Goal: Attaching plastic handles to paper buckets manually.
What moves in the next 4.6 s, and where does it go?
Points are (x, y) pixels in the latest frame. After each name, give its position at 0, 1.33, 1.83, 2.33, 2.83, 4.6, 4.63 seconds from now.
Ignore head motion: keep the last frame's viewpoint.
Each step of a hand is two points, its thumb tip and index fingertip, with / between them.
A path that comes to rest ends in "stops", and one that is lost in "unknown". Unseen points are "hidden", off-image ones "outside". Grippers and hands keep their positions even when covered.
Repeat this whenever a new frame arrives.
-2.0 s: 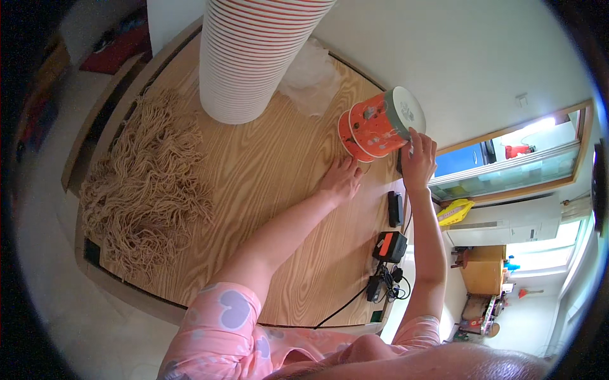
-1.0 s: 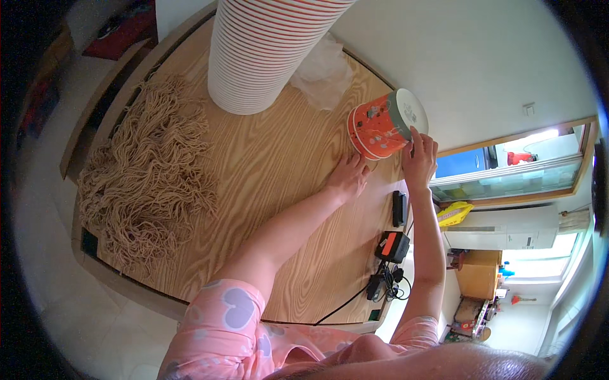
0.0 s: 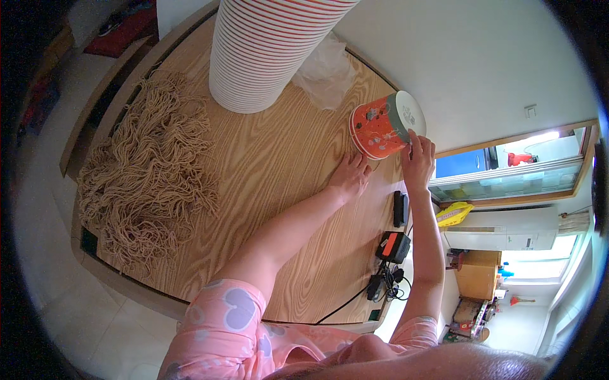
left hand: (366, 182)/(365, 167) (366, 182)/(368, 167) (364, 182)/(366, 166) (358, 171)/(359, 154) (364, 195)/(366, 178) unknown
right hand: (410, 146)/(411, 131) (416, 136)/(415, 132) (409, 136)/(409, 132) stops

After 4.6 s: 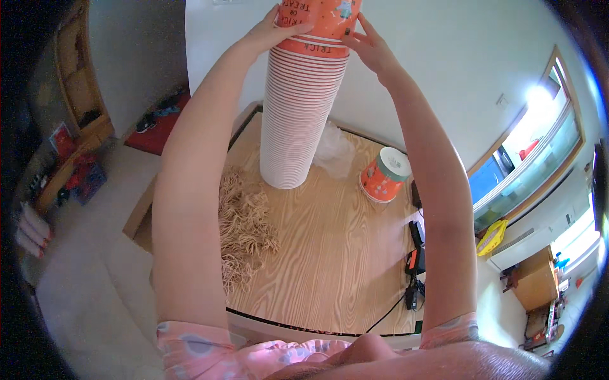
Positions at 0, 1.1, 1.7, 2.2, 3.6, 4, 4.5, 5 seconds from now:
orange paper bucket with white interior: (320, 15) (319, 20) (329, 5) hidden (350, 345) (351, 299) (357, 299) (357, 299)
left hand: (310, 28)/(281, 9) (306, 42)/(282, 32) outside outside (299, 304)/(300, 286) (305, 276)/(309, 264) (254, 256)/(252, 254) (260, 255)/(253, 253)
right hand: (341, 36)/(359, 16) (341, 43)/(364, 33) (355, 17)/outside (368, 5)/outside (379, 306)/(384, 297) (374, 266)/(369, 259) (373, 268)/(374, 261) (383, 281)/(385, 272)

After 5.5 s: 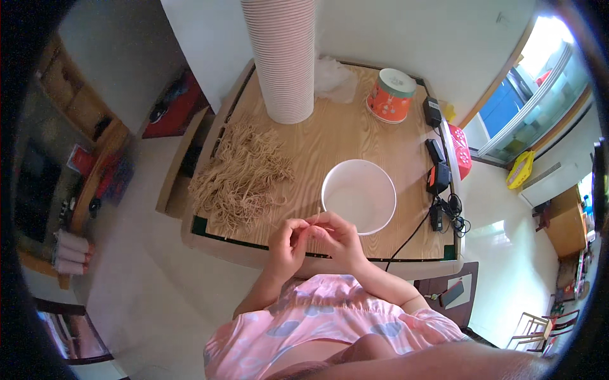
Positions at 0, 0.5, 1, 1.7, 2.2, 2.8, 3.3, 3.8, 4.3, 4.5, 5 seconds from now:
tan twine handle cord: (306, 225) (343, 210) (328, 223) (340, 231) (345, 231) (339, 229) (343, 221) (340, 220) (342, 217) (341, 216) (391, 201)
left hand: (308, 228)/(304, 226) (270, 206)/(269, 202) (339, 248)/(332, 214) (340, 239)/(335, 235) (343, 241)/(342, 234) (338, 242)/(327, 237) (343, 231)/(337, 226) (344, 227)/(334, 223) (342, 223)/(337, 219) (339, 219)/(339, 214) (361, 164)/(361, 155)
right hand: (315, 229)/(309, 224) (462, 203)/(455, 205) (338, 233)/(337, 229) (341, 236)/(336, 237) (342, 233)/(338, 233) (339, 235)/(336, 236) (344, 225)/(342, 226) (346, 221)/(345, 223) (344, 220)/(341, 221) (343, 217)/(340, 219) (397, 201)/(402, 204)

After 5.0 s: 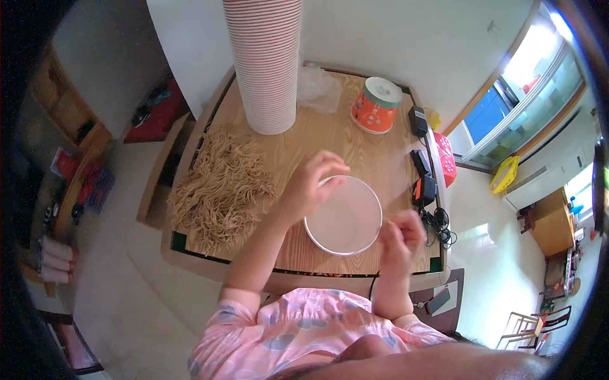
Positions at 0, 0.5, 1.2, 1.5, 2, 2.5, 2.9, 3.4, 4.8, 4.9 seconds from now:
orange paper bucket with white interior: (344, 215) (346, 249) (357, 271) (359, 271) (360, 271) (351, 257) (347, 243) (335, 249) stops
tan twine handle cord: (376, 223) (347, 238) (316, 246) (318, 244) (319, 254) (319, 233) (317, 243) (295, 280) (314, 212) (319, 212)
left hand: (344, 183)/(344, 173) (320, 223)/(322, 216) (314, 246)/(323, 236) (318, 247)/(327, 235) (315, 245)/(326, 236) (313, 226)/(315, 225) (316, 207)/(318, 209) (314, 205)/(314, 207) (317, 202)/(318, 205) (321, 203)/(322, 206)
right hand: (383, 223)/(388, 226) (353, 239)/(353, 239) (327, 246)/(321, 243) (330, 246)/(323, 243) (326, 247)/(319, 242) (331, 249)/(321, 238) (299, 277)/(293, 268) (325, 202)/(319, 191) (373, 306)/(355, 308) (375, 248)/(367, 246)

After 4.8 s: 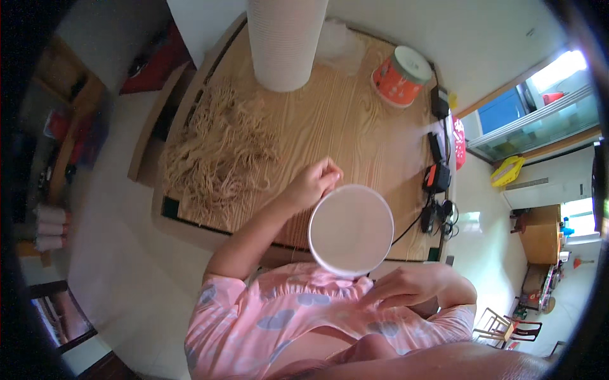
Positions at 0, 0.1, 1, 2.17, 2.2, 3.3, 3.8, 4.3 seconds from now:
orange paper bucket with white interior: (350, 230) (353, 233) (363, 241) (364, 242) (364, 242) (363, 242) (362, 236) (362, 233)
tan twine handle cord: (333, 185) (338, 186) (382, 180) (365, 184) (364, 184) (362, 196) (361, 187) (357, 181)
left hand: (338, 175)/(338, 178) (342, 177)/(342, 180) (369, 192)/(364, 194) (368, 193)/(362, 194) (368, 193)/(362, 194) (358, 203)/(356, 198) (358, 180)/(361, 185) (356, 178)/(357, 184)
right hand: (380, 304)/(361, 303) (395, 244)/(387, 240) (394, 158)/(394, 156) (370, 181)/(375, 179) (368, 181)/(375, 180) (368, 192)/(367, 194) (369, 193)/(372, 189) (366, 183)/(367, 176)

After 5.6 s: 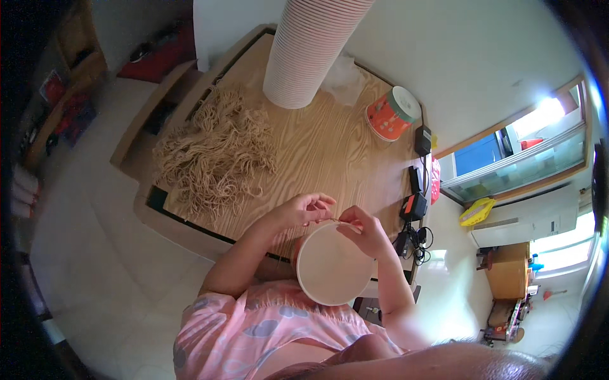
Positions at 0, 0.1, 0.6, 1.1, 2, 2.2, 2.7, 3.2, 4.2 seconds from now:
left hand: (328, 212)/(331, 206) (329, 221)/(333, 214) (330, 227)/(333, 224) (325, 223)/(328, 221) (329, 225)/(329, 218) (328, 224)/(327, 218) (324, 221)/(327, 211) (329, 223)/(328, 218) (324, 221)/(325, 218)
right hand: (339, 228)/(344, 220) (340, 231)/(344, 223) (336, 229)/(339, 231) (332, 228)/(332, 225) (334, 224)/(335, 225) stops

